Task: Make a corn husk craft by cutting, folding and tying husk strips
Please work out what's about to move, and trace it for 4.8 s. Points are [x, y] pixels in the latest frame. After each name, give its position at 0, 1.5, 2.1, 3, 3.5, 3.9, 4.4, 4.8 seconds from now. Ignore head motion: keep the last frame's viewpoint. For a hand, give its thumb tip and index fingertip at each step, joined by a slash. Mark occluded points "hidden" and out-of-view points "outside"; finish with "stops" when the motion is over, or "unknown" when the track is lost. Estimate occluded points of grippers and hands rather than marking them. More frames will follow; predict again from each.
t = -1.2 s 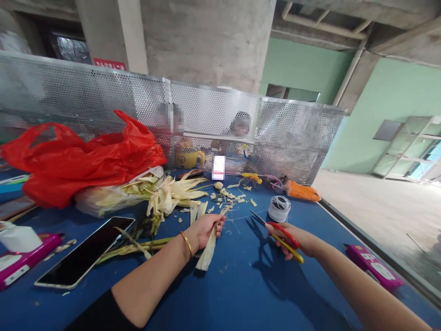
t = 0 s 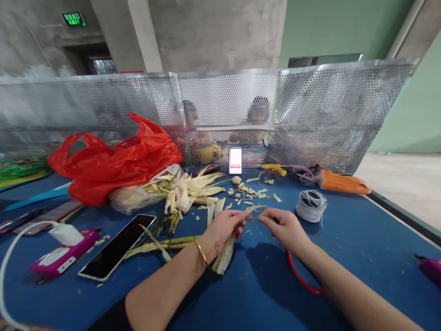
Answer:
bundle of corn husk strips: [229, 245] [264, 232] [252, 216] [247, 208] [245, 243] [225, 249] [249, 218] [237, 253]
left hand: [251, 213]/[251, 221] [259, 231]/[264, 243] [248, 216]/[250, 221] [246, 211]/[247, 217] [264, 236]/[263, 244] [247, 213]/[248, 219] [255, 229]/[253, 236] [252, 221]/[255, 223]
right hand: [258, 216]/[260, 226] [259, 227]/[264, 232] [256, 228]/[261, 241] [254, 221]/[258, 233] [259, 224]/[266, 233] [252, 224]/[255, 235] [256, 224]/[255, 229] [257, 227]/[253, 227]

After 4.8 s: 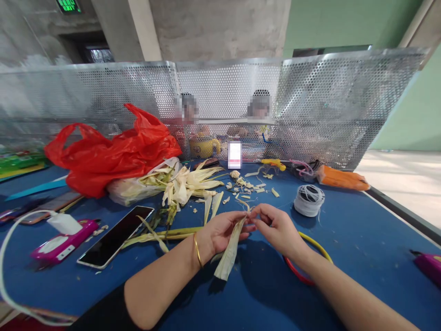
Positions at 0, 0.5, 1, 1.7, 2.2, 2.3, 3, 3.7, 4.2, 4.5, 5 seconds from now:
bundle of corn husk strips: [233, 245] [236, 245] [238, 251] [237, 254] [234, 256] [234, 256] [233, 258] [231, 258] stops
left hand: [249, 214]/[252, 216] [247, 212]/[252, 213] [250, 218]/[249, 219] [253, 222]/[256, 225] [250, 223]/[251, 226] [249, 223]/[251, 225] [255, 222]/[250, 225] [256, 227]/[254, 232] [258, 226]/[254, 231] [257, 225]/[253, 232] [255, 224]/[250, 223]
right hand: [254, 220]/[249, 220] [247, 220]/[244, 223] [252, 217]/[255, 226] [253, 218]/[255, 226] [255, 228]/[251, 228] [254, 228]/[251, 229] [258, 229]/[257, 227] [249, 217]/[250, 225] [255, 210]/[250, 206] [251, 219]/[252, 224] [250, 225]/[254, 230]

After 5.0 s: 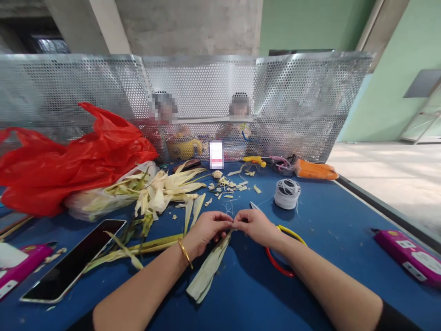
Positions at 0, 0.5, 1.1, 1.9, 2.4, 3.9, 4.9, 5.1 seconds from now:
bundle of corn husk strips: [213, 263] [213, 260] [212, 266] [215, 259] [214, 251] [221, 244] [218, 260] [219, 262]
left hand: [237, 224]/[234, 223] [232, 227]/[231, 224] [230, 221]/[231, 224] [231, 219]/[235, 222] [224, 213]/[227, 219] [219, 208]/[221, 211] [222, 214]/[223, 219] [226, 219]/[222, 219]
right hand: [233, 225]/[237, 230] [238, 228]/[230, 221] [234, 227]/[230, 224] [234, 222]/[235, 224] [238, 221]/[241, 225] [231, 214]/[237, 220] [230, 226]/[236, 229] [229, 230]/[236, 233]

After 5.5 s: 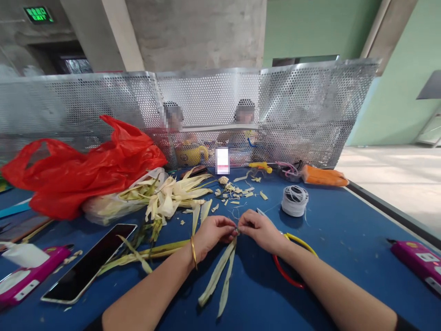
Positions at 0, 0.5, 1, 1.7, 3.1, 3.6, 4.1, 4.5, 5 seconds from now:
left hand: [238, 229]/[236, 228] [245, 238]/[242, 237] [241, 228]/[238, 229] [239, 228]/[237, 229] [238, 228]/[237, 229] [239, 226]/[236, 228] [238, 229]/[236, 228] stops
right hand: [239, 231]/[242, 233] [238, 227]/[241, 231] [240, 232]/[239, 232] [242, 225]/[244, 232] [242, 231]/[243, 236] [243, 228]/[246, 233] [239, 236]/[245, 241] [241, 233]/[235, 226] [237, 235]/[235, 228]

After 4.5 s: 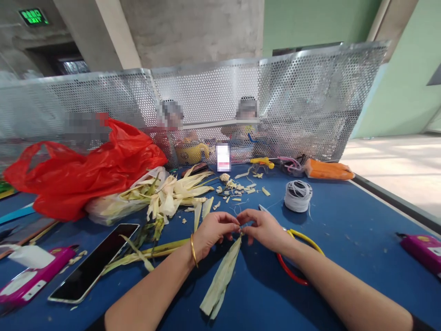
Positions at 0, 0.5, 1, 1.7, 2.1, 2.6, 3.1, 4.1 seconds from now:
bundle of corn husk strips: [226, 269] [227, 270] [230, 266] [228, 263] [229, 262] [227, 258] [225, 251] [224, 270]
left hand: [241, 226]/[239, 225] [241, 226]/[239, 225] [241, 226]/[243, 226] [239, 220]/[243, 222] [239, 219]/[242, 222] [235, 215]/[237, 218] [231, 215]/[231, 220] [235, 215]/[235, 221]
right hand: [243, 230]/[237, 222] [239, 232]/[237, 225] [242, 229]/[239, 219] [242, 223]/[237, 221] [241, 222]/[242, 224] [245, 216]/[248, 219] [243, 212]/[250, 219] [235, 224]/[236, 226]

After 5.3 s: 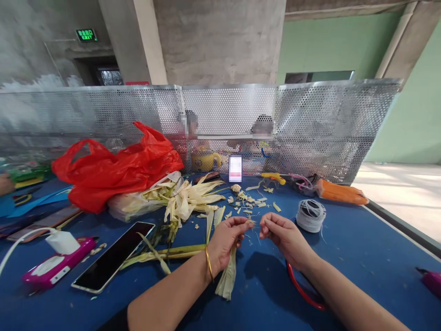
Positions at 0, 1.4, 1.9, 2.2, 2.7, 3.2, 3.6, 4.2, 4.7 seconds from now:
scissors with red and yellow handles: [296, 278] [296, 278] [296, 278] [296, 278] [296, 278] [297, 257] [321, 267] [279, 287] [269, 280]
bundle of corn husk strips: [231, 265] [239, 269] [238, 264] [238, 265] [237, 262] [235, 259] [234, 255] [236, 258] [238, 260]
left hand: [254, 226]/[247, 221] [258, 231]/[260, 237] [254, 223]/[251, 225] [257, 226]/[254, 227] [249, 222]/[250, 224] [247, 221]/[250, 222] [244, 217]/[250, 222] [246, 221]/[251, 223] [239, 215]/[250, 224]
right hand: [263, 220]/[262, 227] [260, 221]/[262, 228] [257, 229]/[261, 236] [259, 228]/[263, 233] [265, 237]/[267, 237] [323, 285]/[301, 249] [315, 265]/[302, 259] [287, 270]/[264, 282] [275, 264]/[254, 275]

